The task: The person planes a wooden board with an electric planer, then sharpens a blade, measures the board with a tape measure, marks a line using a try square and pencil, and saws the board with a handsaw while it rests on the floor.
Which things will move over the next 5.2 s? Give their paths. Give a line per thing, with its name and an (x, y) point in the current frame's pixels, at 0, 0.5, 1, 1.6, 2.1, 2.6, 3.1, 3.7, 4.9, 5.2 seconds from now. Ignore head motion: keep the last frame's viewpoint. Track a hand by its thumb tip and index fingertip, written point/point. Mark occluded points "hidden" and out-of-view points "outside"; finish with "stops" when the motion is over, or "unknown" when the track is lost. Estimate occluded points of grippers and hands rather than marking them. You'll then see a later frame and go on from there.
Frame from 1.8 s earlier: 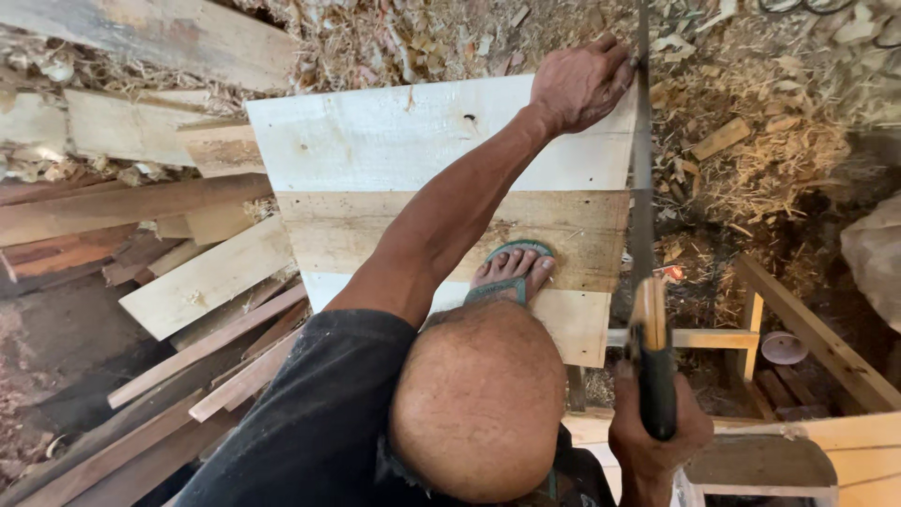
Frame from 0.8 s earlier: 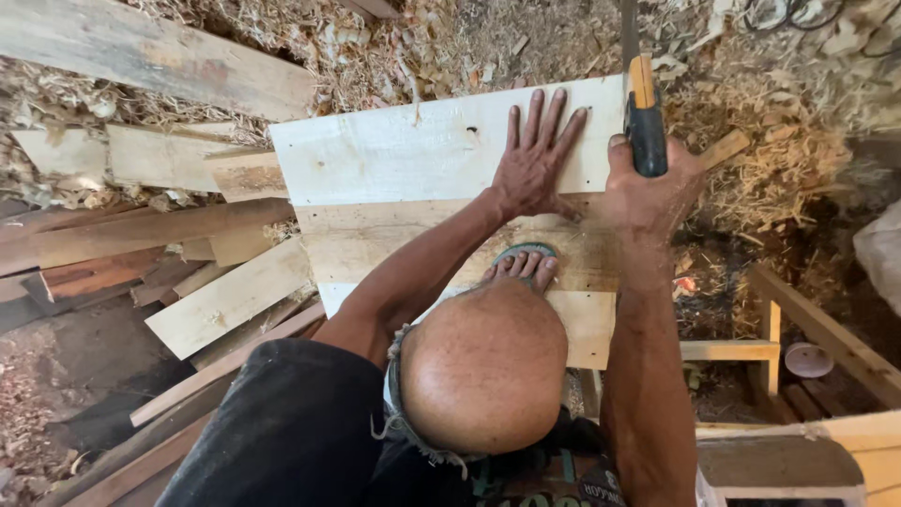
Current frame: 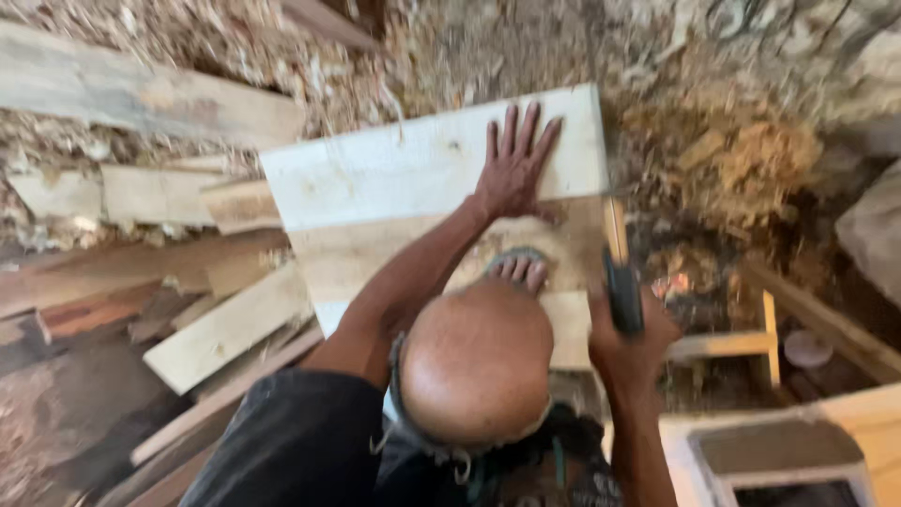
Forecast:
handsaw with black and orange handle: (611, 204) (604, 144) (602, 108) (602, 154) (599, 113) (595, 96) (590, 99) (602, 120) (590, 70) (603, 168)
right hand: (601, 292)/(614, 298) (598, 244)/(611, 260) (592, 195)/(598, 218) (583, 233)/(600, 240) (581, 184)/(595, 202) (578, 168)/(593, 185) (568, 175)/(583, 192) (590, 194)/(603, 208) (573, 108)/(594, 131) (585, 235)/(600, 251)

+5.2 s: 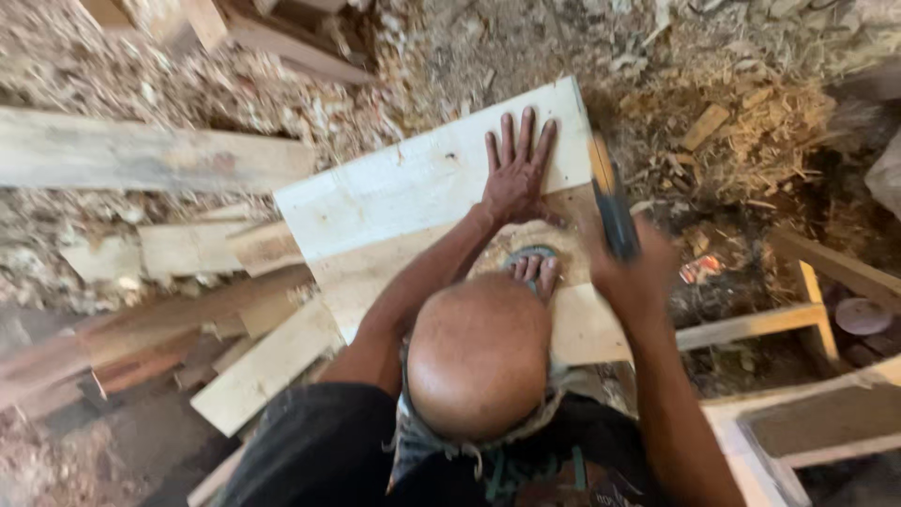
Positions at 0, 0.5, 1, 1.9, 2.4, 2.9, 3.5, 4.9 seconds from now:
handsaw with black and orange handle: (598, 152) (586, 110) (575, 95) (610, 226) (620, 270) (626, 304) (609, 242) (608, 226)
left hand: (561, 227)/(547, 118) (561, 234)/(546, 125) (562, 225)/(545, 119) (559, 232)/(543, 128) (556, 235)/(539, 136) (556, 236)/(542, 132) (557, 229)/(540, 129) (566, 212)/(551, 114)
right hand: (591, 220)/(609, 233) (576, 180)/(591, 184) (569, 161)/(589, 182) (597, 282)/(606, 286) (611, 330)/(622, 318) (614, 369)/(629, 352) (596, 302)/(611, 300) (606, 306)/(618, 306)

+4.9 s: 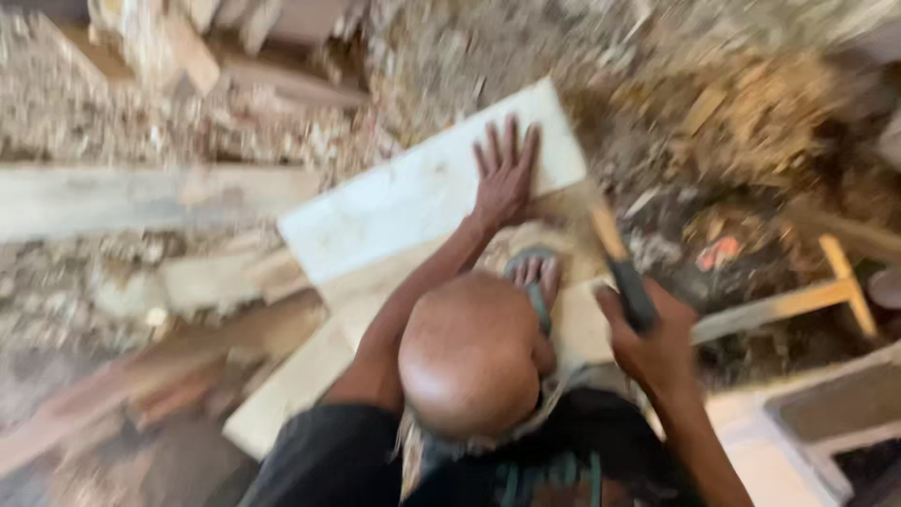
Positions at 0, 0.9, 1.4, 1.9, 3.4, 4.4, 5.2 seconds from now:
handsaw with black and orange handle: (602, 223) (558, 114) (606, 241) (594, 196) (574, 145) (587, 183) (626, 281)
left hand: (563, 212)/(535, 118) (558, 213)/(534, 127) (565, 239)/(544, 138) (561, 241)/(545, 142) (554, 236)/(539, 140) (562, 234)/(541, 141) (563, 232)/(540, 135)
right hand: (608, 303)/(621, 302) (550, 160)/(567, 168) (605, 320)/(620, 306) (597, 259)/(608, 268) (576, 219)/(592, 229) (590, 246)/(601, 259) (626, 353)/(638, 357)

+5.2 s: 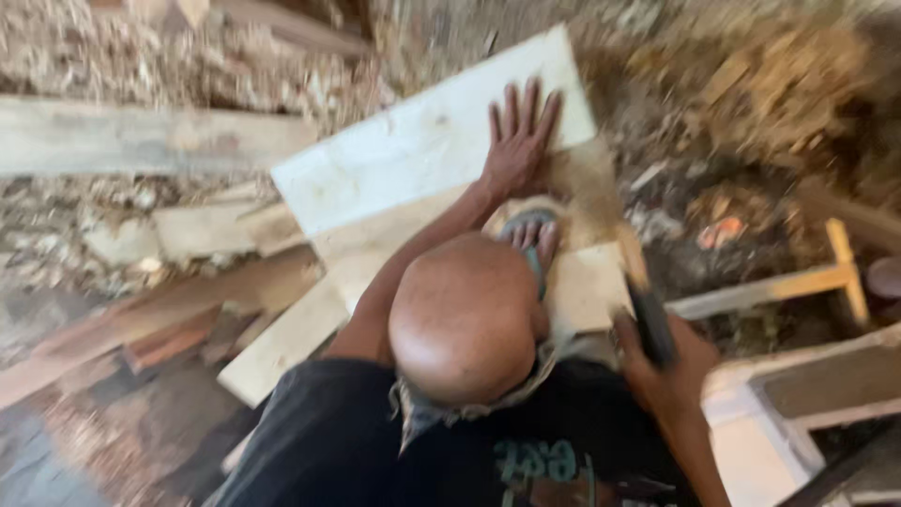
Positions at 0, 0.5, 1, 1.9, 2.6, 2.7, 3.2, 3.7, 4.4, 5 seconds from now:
handsaw with black and orange handle: (628, 246) (611, 196) (602, 179) (595, 146) (595, 155) (621, 255) (614, 232) (605, 176) (632, 302) (637, 307)
left hand: (568, 194)/(553, 87) (559, 155)/(559, 81) (549, 154)/(558, 92) (559, 200)/(545, 98) (566, 195)/(552, 90) (563, 197)/(547, 91) (567, 193)/(553, 86) (569, 178)/(555, 85) (561, 214)/(555, 114) (561, 216)/(555, 118)
right hand: (620, 320)/(632, 324) (606, 280)/(617, 284) (587, 260)/(610, 273) (589, 211)/(604, 229) (591, 233)/(601, 227) (614, 327)/(626, 332) (605, 315)/(625, 299) (595, 259)/(609, 257) (634, 367)/(658, 345) (628, 376)/(640, 366)

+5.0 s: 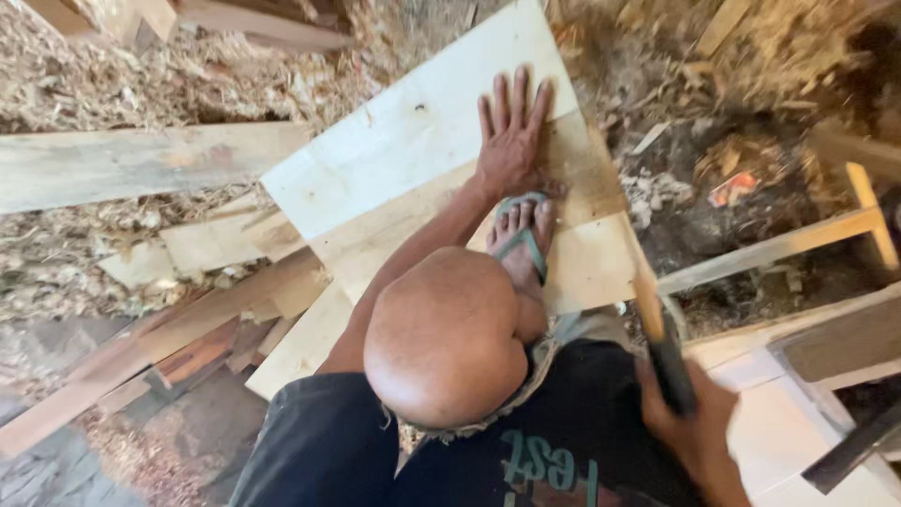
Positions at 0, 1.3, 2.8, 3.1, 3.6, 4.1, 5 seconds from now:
handsaw with black and orange handle: (641, 279) (591, 139) (599, 168) (644, 301) (630, 259) (617, 217) (595, 150)
left hand: (557, 191)/(540, 89) (560, 162)/(545, 76) (555, 188)/(538, 82) (566, 189)/(540, 79) (555, 176)/(539, 69) (561, 173)/(539, 71) (557, 184)/(538, 75)
right hand: (636, 351)/(648, 340) (597, 221)/(614, 228) (601, 241)/(616, 254) (645, 380)/(653, 380) (627, 337)/(639, 322) (616, 298)/(633, 292) (592, 227)/(616, 245)

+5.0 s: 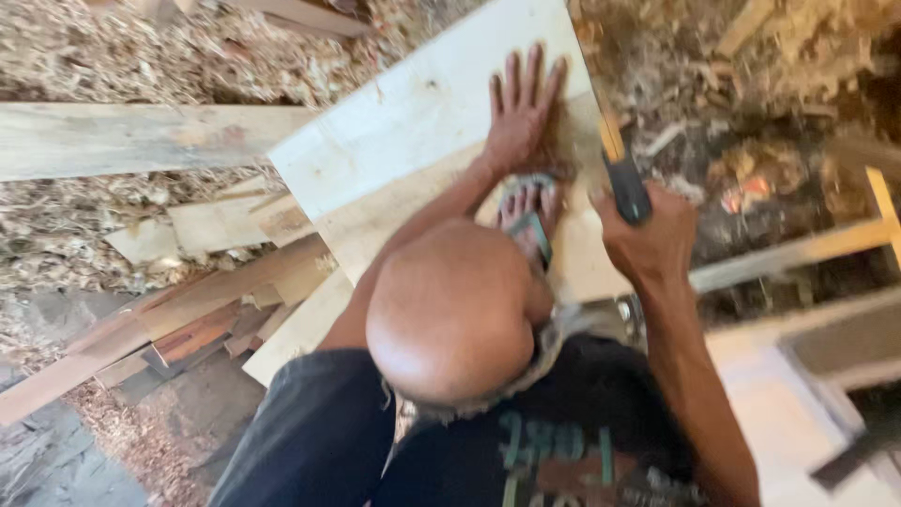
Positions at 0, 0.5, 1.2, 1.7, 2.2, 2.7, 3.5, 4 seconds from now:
handsaw with black and orange handle: (610, 134) (609, 140) (624, 182) (609, 151) (600, 110) (655, 296) (612, 146) (617, 177)
left hand: (568, 171)/(554, 56) (572, 164)/(558, 57) (584, 172)/(563, 53) (574, 162)/(558, 57) (574, 178)/(558, 67) (578, 173)/(559, 71) (577, 187)/(556, 76) (575, 187)/(557, 80)
right hand: (603, 212)/(627, 232) (607, 214)/(620, 225) (615, 272)/(638, 278) (603, 244)/(622, 252) (595, 169)/(616, 181) (655, 384)/(670, 388) (602, 218)/(617, 223) (611, 247)/(623, 239)

